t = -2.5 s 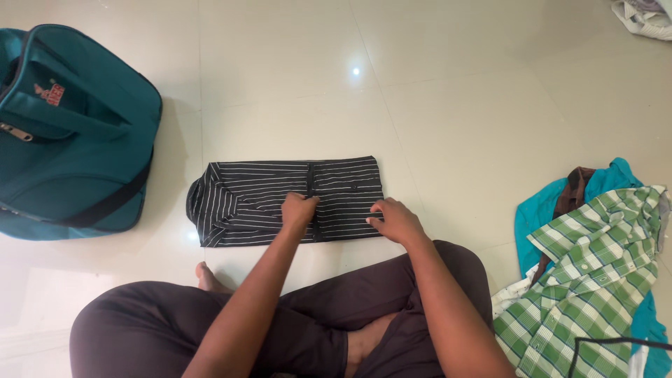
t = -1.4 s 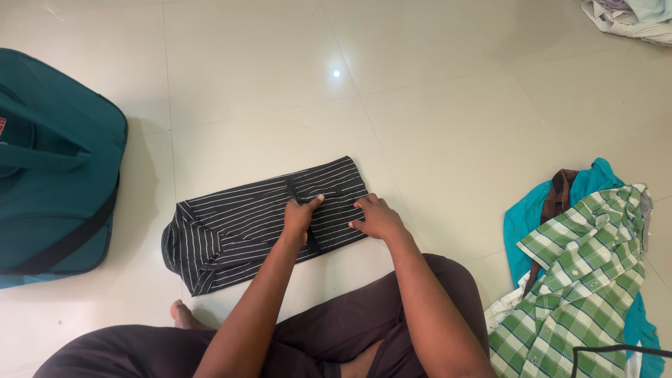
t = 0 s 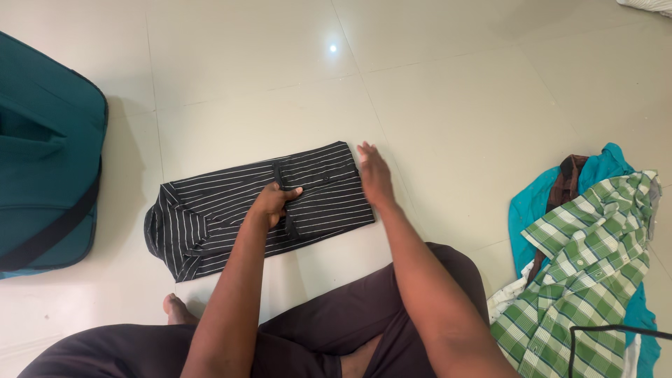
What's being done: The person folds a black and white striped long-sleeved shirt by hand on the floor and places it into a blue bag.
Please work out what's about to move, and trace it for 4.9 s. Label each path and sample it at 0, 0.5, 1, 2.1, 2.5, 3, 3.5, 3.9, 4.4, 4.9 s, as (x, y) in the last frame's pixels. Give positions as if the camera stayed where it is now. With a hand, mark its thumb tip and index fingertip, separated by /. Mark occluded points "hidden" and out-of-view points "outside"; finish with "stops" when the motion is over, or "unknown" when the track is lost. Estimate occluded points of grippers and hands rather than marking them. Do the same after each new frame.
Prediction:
black and white striped shirt: (262, 208) (252, 209) (256, 208) (255, 210) (256, 212) (256, 208) (263, 212) (307, 202) (328, 209) (299, 205)
left hand: (302, 188)/(295, 188) (298, 186)/(294, 183) (301, 188)/(294, 182) (284, 192)/(268, 182) (320, 187)/(305, 165) (316, 187)/(294, 163) (315, 191)/(288, 169) (317, 211)/(294, 184) (312, 193)/(325, 182) (272, 188)/(294, 173)
right hand: (363, 156)/(358, 143) (332, 175)/(341, 159) (327, 173)/(336, 152) (320, 184)/(329, 160) (324, 184)/(329, 161) (337, 165)/(340, 145) (344, 182)/(351, 179) (391, 177)/(400, 169) (384, 172)/(403, 152) (326, 173)/(325, 165)

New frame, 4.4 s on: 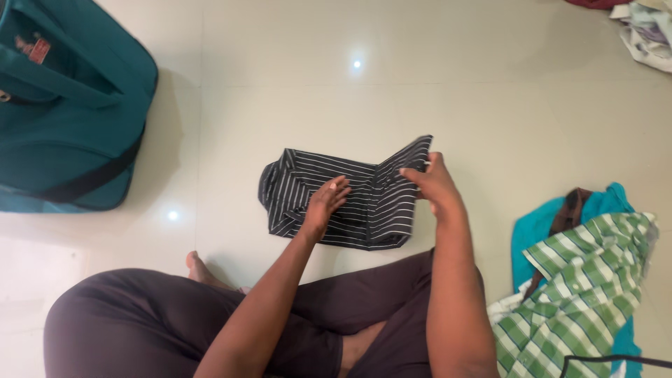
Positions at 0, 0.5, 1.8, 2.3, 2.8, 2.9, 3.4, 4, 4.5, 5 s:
black and white striped shirt: (344, 200) (318, 192) (317, 201) (337, 184) (328, 200) (327, 198) (323, 216) (321, 214) (318, 216) (323, 210)
left hand: (332, 182)/(344, 175) (296, 172)/(317, 162) (295, 188)/(291, 183) (258, 159)/(305, 166) (282, 167)/(267, 168) (289, 181)/(274, 172) (284, 173)/(273, 172) (288, 178)/(274, 173) (287, 180)/(283, 174) (285, 179)/(274, 169)
right hand: (402, 170)/(422, 156) (347, 165)/(347, 159) (346, 173)/(348, 171) (332, 226)/(299, 213) (361, 195)/(377, 182) (354, 210)/(376, 187) (366, 176)/(370, 181) (345, 188)/(362, 178) (346, 177)/(347, 175) (359, 179)/(363, 169)

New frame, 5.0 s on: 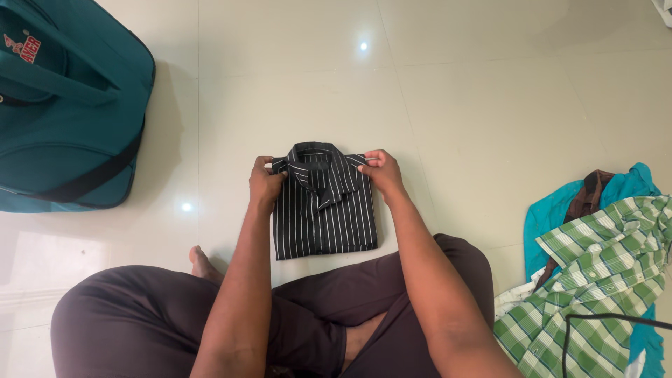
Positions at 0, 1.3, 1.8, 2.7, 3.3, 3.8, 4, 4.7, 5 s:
left hand: (284, 173)/(272, 163) (295, 160)/(284, 170) (293, 172)/(284, 164) (293, 161)/(287, 163) (293, 163)/(298, 160) (306, 189)/(310, 179) (312, 185)/(307, 179) (274, 163)/(267, 158) (276, 160)/(275, 160)
right hand: (360, 170)/(364, 159) (350, 175)/(356, 177) (341, 174)/(349, 155) (338, 170)/(353, 157) (339, 176)/(351, 162) (342, 184)/(330, 175) (325, 192)/(331, 185) (370, 162)/(375, 163) (363, 160)/(367, 160)

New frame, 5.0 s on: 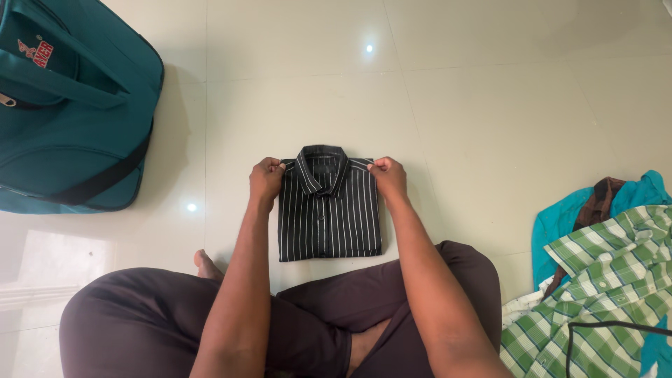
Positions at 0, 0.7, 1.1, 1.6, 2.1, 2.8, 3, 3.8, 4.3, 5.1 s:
black and white striped shirt: (328, 205) (328, 204) (325, 207) (322, 206) (323, 198) stops
left hand: (283, 164)/(281, 164) (289, 177)/(270, 175) (314, 199)/(308, 198) (317, 207)/(307, 204) (321, 199)/(287, 172) (318, 188)/(289, 169) (318, 183)/(286, 163) (315, 179)/(283, 160) (323, 193)/(290, 174) (321, 197)/(287, 174)
right hand: (369, 165)/(373, 165) (339, 187)/(340, 184) (314, 235)/(317, 207) (353, 199)/(359, 183) (332, 190)/(357, 162) (322, 186)/(348, 153) (321, 183)/(347, 152) (329, 191)/(349, 163) (328, 191)/(350, 166) (323, 187)/(354, 158)

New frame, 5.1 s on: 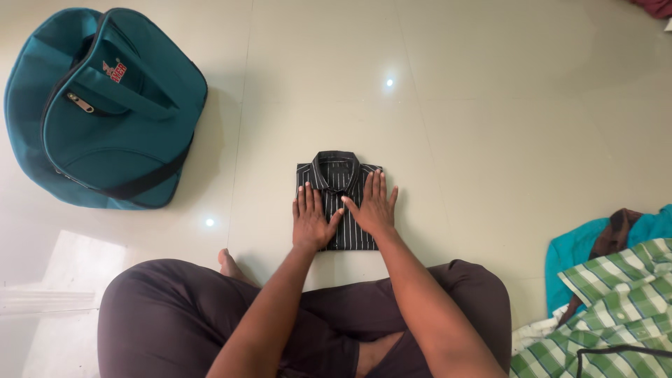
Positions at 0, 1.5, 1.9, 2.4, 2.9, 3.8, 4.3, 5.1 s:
left hand: (341, 205)/(311, 184) (283, 220)/(282, 214) (304, 221)/(299, 222) (305, 219)/(300, 220) (291, 224)/(290, 222) (319, 230)/(301, 215) (358, 253)/(360, 237) (113, 140)/(51, 108)
right hand: (343, 197)/(372, 172) (358, 250)/(364, 221) (357, 249)/(362, 222) (358, 248)/(362, 221) (408, 185)/(405, 174) (374, 204)/(392, 191) (340, 219)/(357, 217) (350, 227)/(359, 218)

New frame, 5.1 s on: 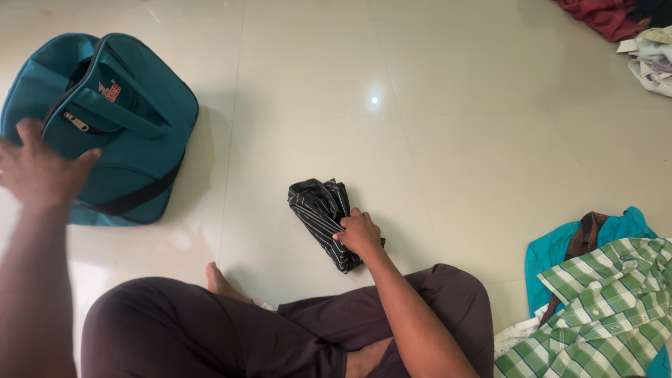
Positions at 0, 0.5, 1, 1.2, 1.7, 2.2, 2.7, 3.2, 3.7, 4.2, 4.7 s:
black and white striped shirt: (330, 220) (328, 221) (348, 217) (365, 213) (376, 209) (409, 189) (279, 103) (280, 170) (287, 171) (299, 170) (307, 168)
blue duffel bag: (103, 128) (115, 127) (189, 162) (245, 177) (289, 185) (279, 176) (274, 191) (274, 183) (273, 183) (271, 182) (269, 180)
left hand: (94, 158)/(31, 128) (86, 156)/(69, 146) (225, 166)/(214, 170) (295, 186)/(281, 187) (266, 159)/(244, 156) (234, 174)/(237, 153) (232, 169)/(230, 143) (221, 171)/(215, 144) (226, 174)/(221, 146) (229, 175)/(225, 148) (229, 175)/(227, 148)
right hand: (334, 238)/(343, 229) (335, 236)/(343, 228) (355, 230)/(366, 221) (374, 227)/(385, 217) (382, 223)/(391, 218) (408, 199)/(419, 202) (289, 135)/(313, 131) (298, 182)/(302, 177) (275, 165)/(279, 162) (268, 197)/(261, 188) (276, 196)/(264, 163)

